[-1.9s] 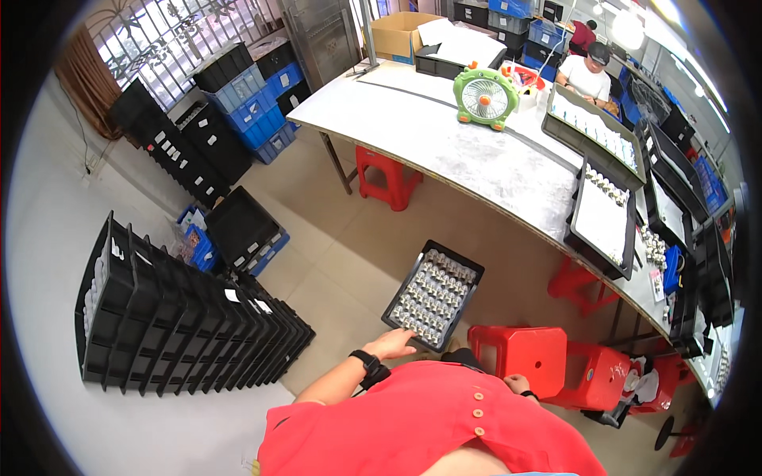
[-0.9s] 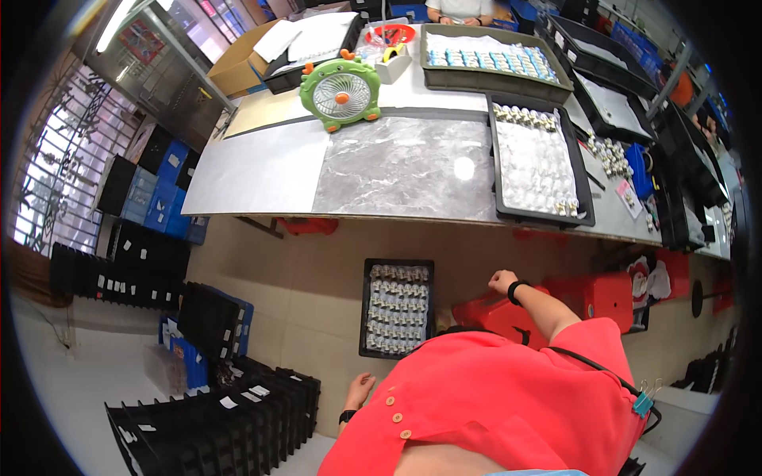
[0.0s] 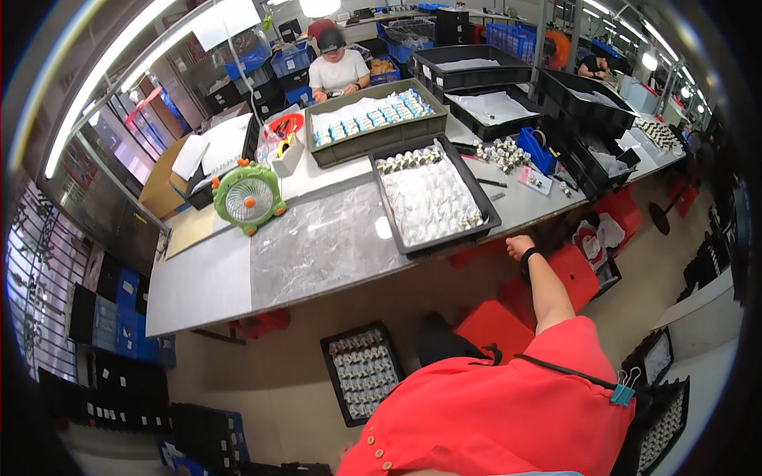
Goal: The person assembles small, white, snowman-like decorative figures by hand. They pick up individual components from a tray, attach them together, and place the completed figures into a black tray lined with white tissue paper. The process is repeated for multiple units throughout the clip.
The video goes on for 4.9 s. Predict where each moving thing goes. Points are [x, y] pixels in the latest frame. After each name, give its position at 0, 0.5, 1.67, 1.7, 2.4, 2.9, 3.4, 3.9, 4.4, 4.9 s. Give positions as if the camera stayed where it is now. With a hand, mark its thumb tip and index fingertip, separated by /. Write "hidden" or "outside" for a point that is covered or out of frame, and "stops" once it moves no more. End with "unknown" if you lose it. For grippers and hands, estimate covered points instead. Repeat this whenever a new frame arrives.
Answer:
black plastic tray: [586, 105] [581, 95] [562, 103] [556, 100] [346, 225] [336, 247] [332, 235] stops
wrinkled white tissue sheet: [592, 99] [587, 92] [567, 100] [561, 98] [340, 213] [327, 243] [337, 235] [337, 236] [333, 222] [396, 179]
left hand: [352, 437]/[353, 438] [337, 315]/[335, 318] [357, 261]/[351, 265] [358, 254]/[354, 256] [321, 301]/[306, 285] [304, 299]/[295, 286] [343, 274]/[315, 266] [332, 277]/[317, 266] [343, 246]/[340, 241] [369, 237]/[367, 225]
right hand: [506, 239]/[507, 245] [593, 114]/[592, 127] [603, 156]/[616, 152] [599, 157]/[610, 150] [414, 232]/[401, 210] [396, 265]/[391, 255] [398, 259]/[395, 252] [408, 259]/[404, 258] [382, 265]/[385, 234] [420, 191]/[415, 185]

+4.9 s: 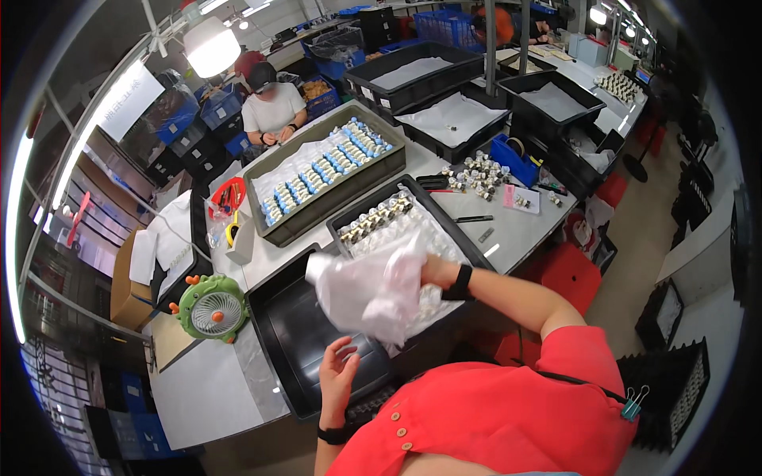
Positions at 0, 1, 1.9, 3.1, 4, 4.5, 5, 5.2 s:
wrinkled white tissue sheet: [369, 289] [499, 117] stops
smooth white tissue sheet: [452, 120] [452, 120] [445, 118] [443, 114] [443, 117] [443, 116] [443, 118] [439, 112]
left hand: [359, 358]/[351, 342] [403, 350]/[393, 343] stops
right hand: [399, 277]/[390, 268] [488, 135]/[502, 129] [448, 140]/[449, 143] [442, 133]/[443, 136] [443, 153]/[447, 153] [441, 152]/[443, 153] [453, 122]/[453, 124] [456, 94]/[454, 97]

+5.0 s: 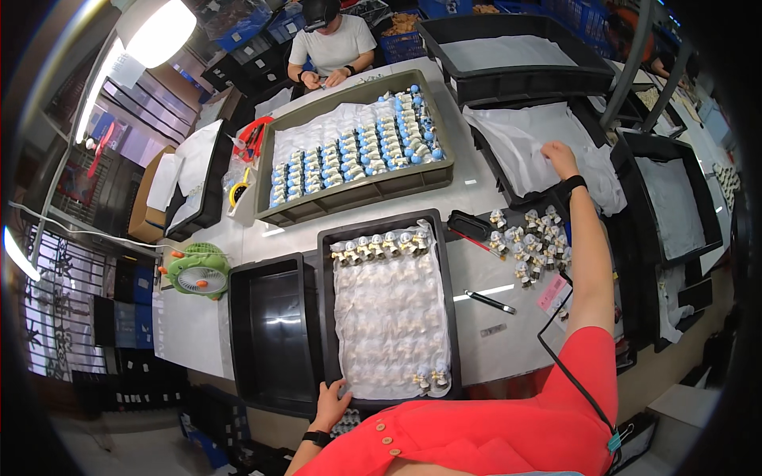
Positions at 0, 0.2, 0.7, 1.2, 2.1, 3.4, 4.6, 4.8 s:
smooth white tissue sheet: [530, 140] [524, 136] [521, 72] [388, 296] [278, 354] [286, 336] [203, 377] [203, 377]
left hand: [350, 394]/[343, 381] [351, 394]/[344, 381] [348, 383]/[340, 367] [334, 302]/[333, 290] [261, 401]/[253, 395] [302, 353]/[292, 328] [250, 360]/[260, 348] [229, 349]/[244, 343]
right hand: [542, 148]/[542, 151] [561, 119]/[558, 120] [546, 149]/[544, 142] [378, 376]/[373, 372] [321, 330]/[311, 310] [285, 302]/[288, 271] [197, 248]/[202, 247] [188, 257]/[191, 257]

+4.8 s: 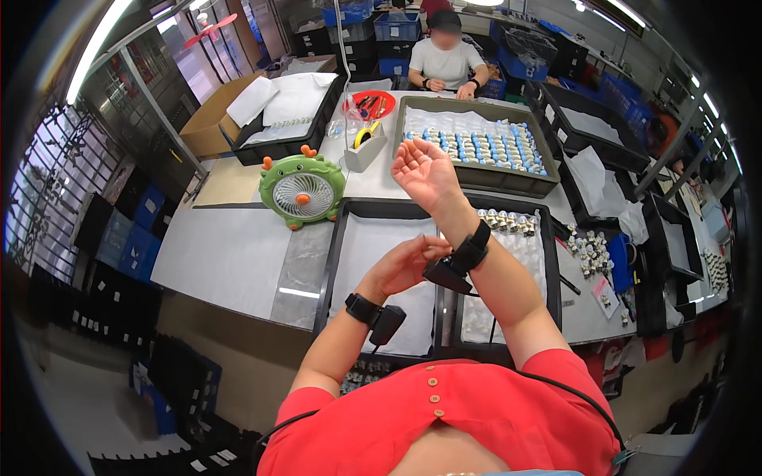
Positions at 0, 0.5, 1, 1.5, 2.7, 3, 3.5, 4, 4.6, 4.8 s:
smooth white tissue sheet: [379, 264] [379, 264] [379, 264] [379, 264] [387, 282] [387, 275] stops
red plastic stool: hidden hidden hidden hidden hidden [524, 391] [524, 391] [502, 428] [497, 442] [507, 436]
left hand: [430, 242]/[448, 241] [465, 253]/[472, 238] [459, 260]/[463, 257] [433, 281]/[437, 276] [393, 301]/[384, 265] [412, 315]/[402, 287] [444, 323]/[426, 292] [449, 322]/[430, 282] [433, 327]/[420, 291] [434, 329]/[423, 298]
right hand: [418, 139]/[411, 143] [404, 143]/[388, 144] [391, 177]/[389, 172] [421, 210]/[428, 206] [416, 299]/[407, 265] [495, 286]/[496, 267] [581, 356]/[580, 353] [515, 434]/[515, 438] [498, 444]/[510, 445] [492, 432]/[503, 431]

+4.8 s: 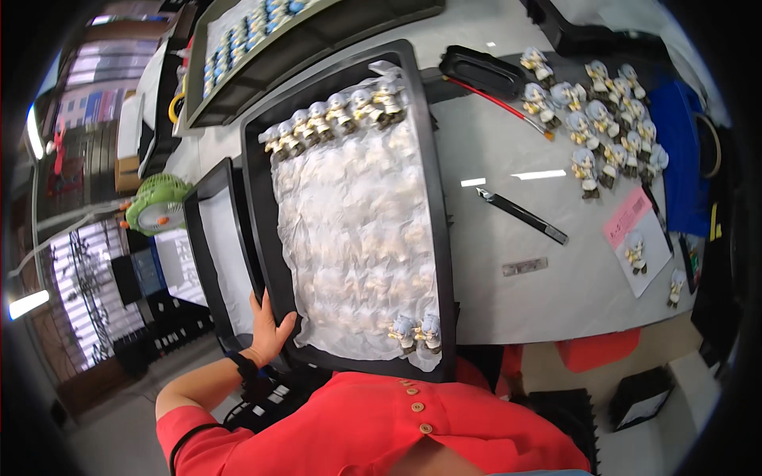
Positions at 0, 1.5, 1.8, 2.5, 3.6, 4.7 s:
small white figurine: [273, 142] [273, 142] [273, 142] [305, 105] [293, 113] [242, 263]
left hand: [293, 317]/[270, 282] [279, 293]/[274, 245] [305, 311]/[294, 268] [264, 269]/[263, 254] [251, 281]/[258, 262] [243, 283]/[220, 247]
right hand: [486, 365]/[507, 359] [480, 425]/[469, 379] [276, 198]/[268, 182] [319, 122]/[299, 99] [309, 128]/[287, 106] [265, 281]/[215, 259]

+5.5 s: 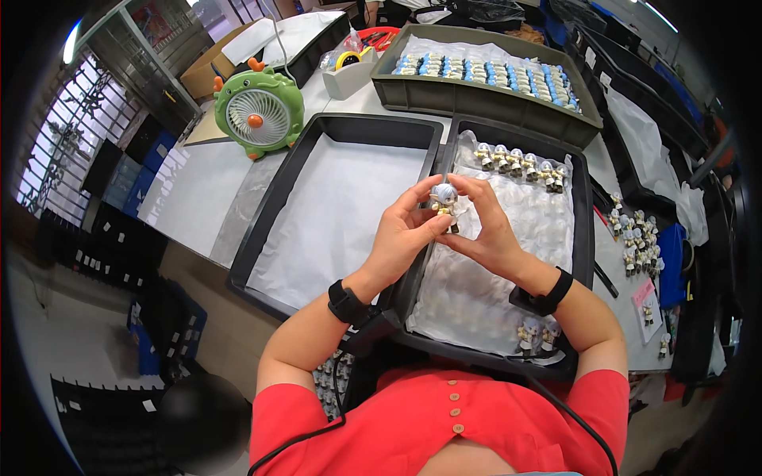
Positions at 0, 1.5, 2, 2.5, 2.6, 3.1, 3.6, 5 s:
small white figurine: [445, 206] [445, 218] [444, 218] [438, 206] [437, 205] [423, 187] [423, 153] [408, 163]
small white figurine: [485, 155] [485, 155] [485, 155] [485, 155] [485, 155] [485, 155] [485, 155] [466, 177]
left hand: [447, 219]/[440, 178] [434, 209]/[460, 205] [428, 200]/[461, 204] [416, 194]/[447, 190] [416, 194]/[446, 190] [427, 189]/[426, 174] [428, 161]/[417, 148] [469, 206]/[456, 150]
right hand: [444, 234]/[450, 181] [449, 252]/[448, 193] [450, 249]/[444, 192] [452, 237]/[456, 212] [452, 237]/[456, 217] [458, 222]/[460, 211] [497, 175]/[498, 169] [466, 196]/[470, 157]

